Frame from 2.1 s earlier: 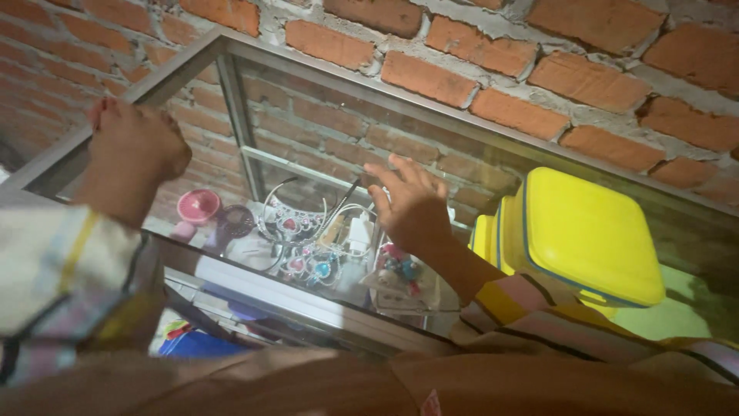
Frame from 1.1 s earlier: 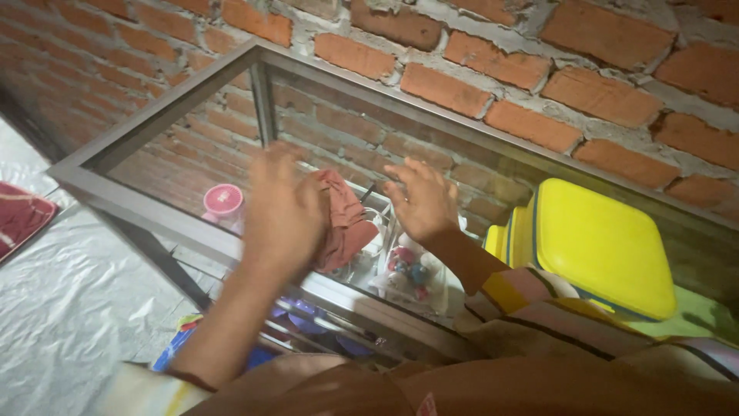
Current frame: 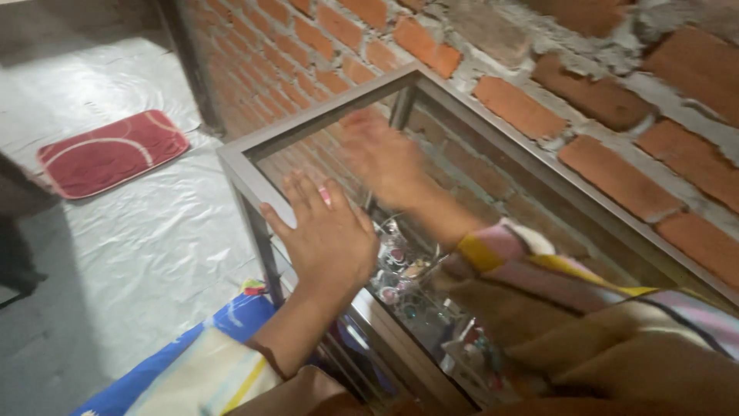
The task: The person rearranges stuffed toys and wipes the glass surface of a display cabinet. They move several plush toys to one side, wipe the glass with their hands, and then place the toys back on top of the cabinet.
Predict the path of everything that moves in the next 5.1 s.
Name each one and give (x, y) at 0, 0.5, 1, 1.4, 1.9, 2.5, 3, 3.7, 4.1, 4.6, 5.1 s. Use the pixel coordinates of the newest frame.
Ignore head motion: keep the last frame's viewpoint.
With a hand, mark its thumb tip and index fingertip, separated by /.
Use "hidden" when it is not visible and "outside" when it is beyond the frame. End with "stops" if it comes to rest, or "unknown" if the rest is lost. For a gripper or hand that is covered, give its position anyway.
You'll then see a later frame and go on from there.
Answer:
reddish-brown cloth: (360, 127) (433, 104) (579, 202) (660, 319) outside outside outside outside outside hidden hidden
left hand: (357, 211)/(319, 175) (358, 213)/(320, 178) (357, 215)/(321, 181) (345, 211)/(307, 161) (359, 217)/(338, 178) (601, 412)/(544, 329) outside/(599, 361) outside/(597, 355) (611, 412)/(567, 335) outside outside
right hand: (361, 155)/(357, 143) (430, 130)/(425, 109) (550, 218)/(558, 198) (607, 305)/(617, 275) outside outside (735, 403)/outside outside/(632, 373) outside outside unknown

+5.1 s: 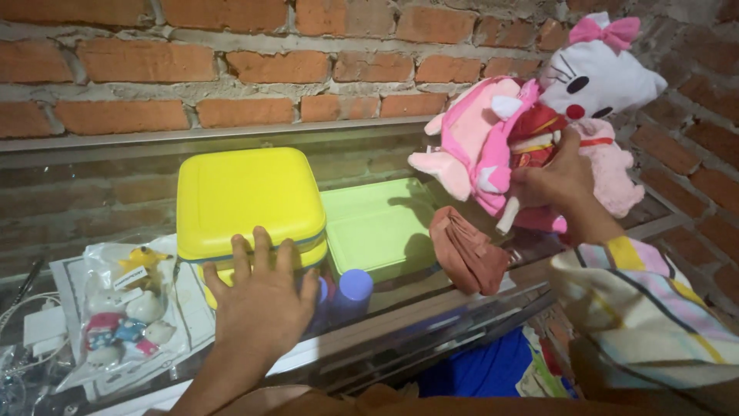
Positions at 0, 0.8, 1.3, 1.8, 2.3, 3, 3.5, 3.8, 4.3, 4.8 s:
white plush dog in red outfit: (535, 144) (397, 227) (404, 214) stops
pale pink plush cat with red collar: (608, 168) (608, 168) (618, 176) (583, 170) (579, 180) (381, 157) (369, 144) stops
Hello Kitty plush backpack: (566, 121) (566, 121) (566, 121) (566, 121) (566, 121) (566, 121) (566, 121) (559, 148) (622, 79) (199, 97)
left hand: (312, 276)/(285, 238) (342, 254)/(311, 219) (366, 243)/(344, 214) (366, 248)/(345, 227) (369, 251)/(348, 232) (356, 256)/(322, 194) (358, 253)/(335, 201) (360, 254)/(336, 203) (361, 257)/(330, 204) (182, 207)/(79, 183)
right hand: (515, 179)/(563, 132) (432, 233)/(397, 180) (552, 137)/(558, 117) (565, 118)/(567, 126) (551, 180)/(566, 140) (359, 194)/(319, 159) (568, 124)/(579, 119) (567, 185)/(578, 187) (626, 45)/(649, 5) (315, 25)/(284, 5)

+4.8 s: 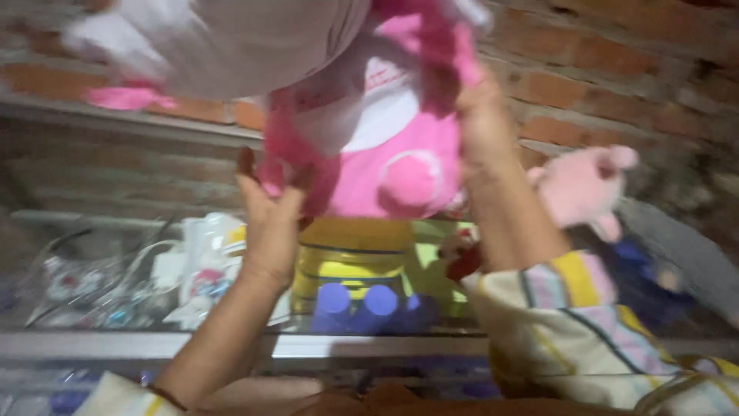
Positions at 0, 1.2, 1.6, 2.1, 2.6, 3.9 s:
Hello Kitty plush backpack: (352, 104) (151, 163) (88, 186) (39, 195) (3, 121) outside
left hand: (314, 180)/(249, 148) (154, 227)/(134, 191) (10, 241)/(6, 239) (95, 274)/(65, 240) (22, 189)/(20, 159) (23, 146)/(12, 148)
right hand: (453, 67)/(432, 49) (234, 184)/(238, 161) (170, 106)/(183, 110) (108, 123)/(123, 108) (39, 61)/(39, 22) (86, 158)/(84, 149)

